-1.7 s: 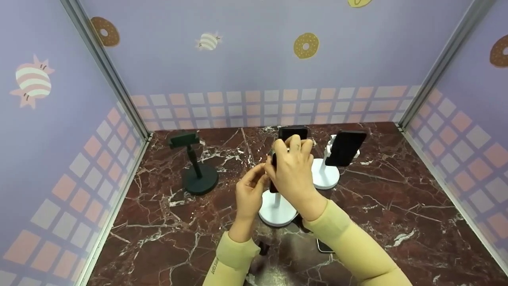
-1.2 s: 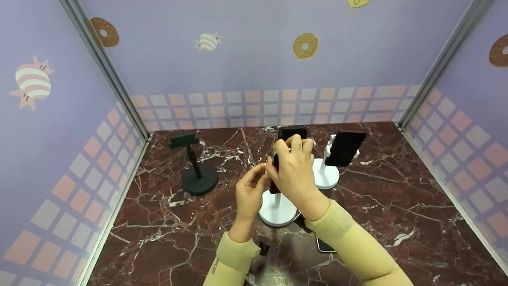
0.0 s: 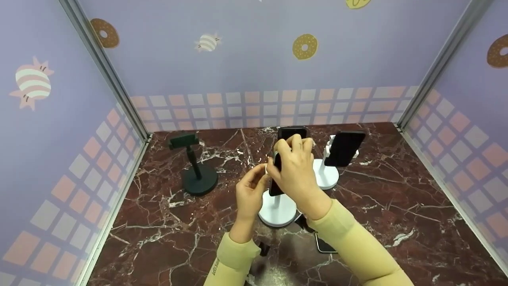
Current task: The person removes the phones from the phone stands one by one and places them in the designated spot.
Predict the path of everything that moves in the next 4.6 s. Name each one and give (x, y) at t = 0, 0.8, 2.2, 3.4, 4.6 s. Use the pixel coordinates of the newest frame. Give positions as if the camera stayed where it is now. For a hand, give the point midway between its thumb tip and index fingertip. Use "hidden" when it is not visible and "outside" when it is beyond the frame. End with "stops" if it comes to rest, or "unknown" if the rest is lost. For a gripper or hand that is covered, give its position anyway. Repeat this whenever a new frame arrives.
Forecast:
black phone with pale green edge: (281, 174) (280, 175) (278, 176) (284, 174) (298, 175)
right hand: (271, 152) (270, 152) (266, 153) (274, 151) (289, 152)

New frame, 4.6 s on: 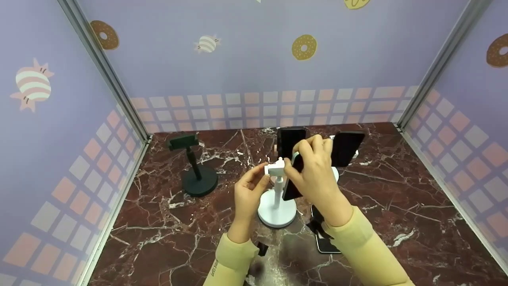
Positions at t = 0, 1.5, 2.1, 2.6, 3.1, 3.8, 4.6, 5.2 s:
black phone with pale green edge: (298, 176) (326, 191) (338, 196) (345, 200) (350, 206) (356, 211) (357, 217) (355, 220)
white phone stand: (278, 195) (278, 194) (279, 194) (278, 194) (278, 194) (259, 184) (237, 165) (232, 160)
left hand: (265, 167) (277, 176) (277, 177) (277, 179) (277, 179) (256, 169) (233, 149) (227, 145)
right hand: (288, 153) (322, 167) (333, 172) (338, 177) (341, 182) (345, 186) (342, 192) (337, 195)

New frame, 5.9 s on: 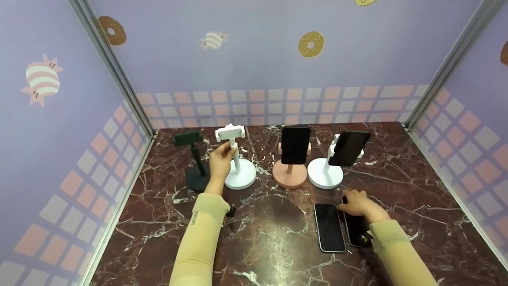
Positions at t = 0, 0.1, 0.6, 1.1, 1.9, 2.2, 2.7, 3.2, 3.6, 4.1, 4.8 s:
left hand: (232, 143) (233, 142) (233, 142) (233, 142) (233, 142) (233, 142) (232, 142) (232, 142) (231, 143) (229, 149) (246, 153)
right hand: (337, 200) (338, 200) (336, 200) (336, 200) (335, 201) (335, 201) (335, 201) (336, 201) (336, 198) (333, 192) (327, 178)

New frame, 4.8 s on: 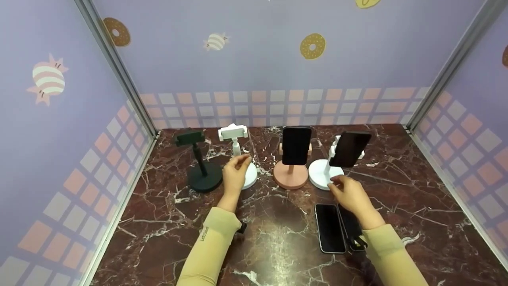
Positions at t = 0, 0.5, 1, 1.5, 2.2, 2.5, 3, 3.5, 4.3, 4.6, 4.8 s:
pink phone stand: (291, 168) (291, 168) (291, 168) (292, 168) (291, 169) (291, 169) (291, 169) (290, 180) (289, 199) stops
black phone with dark edge: (296, 146) (296, 146) (296, 146) (297, 145) (296, 146) (296, 146) (296, 146) (295, 154) (295, 176) stops
left hand: (247, 153) (263, 152) (273, 149) (279, 147) (280, 143) (280, 143) (280, 144) (279, 152) (277, 174) stops
right hand: (327, 179) (313, 168) (310, 156) (307, 149) (306, 145) (306, 145) (306, 145) (305, 154) (307, 175) stops

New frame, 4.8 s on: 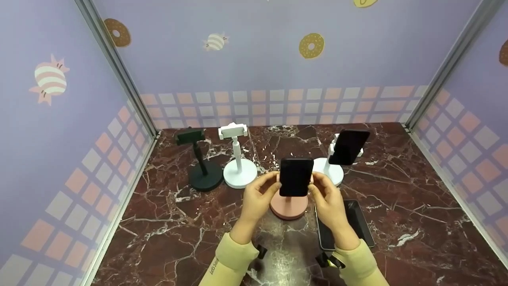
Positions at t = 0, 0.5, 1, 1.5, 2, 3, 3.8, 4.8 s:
right hand: (306, 176) (306, 175) (295, 161) (277, 162) (271, 162) (278, 163) (281, 161) (282, 162)

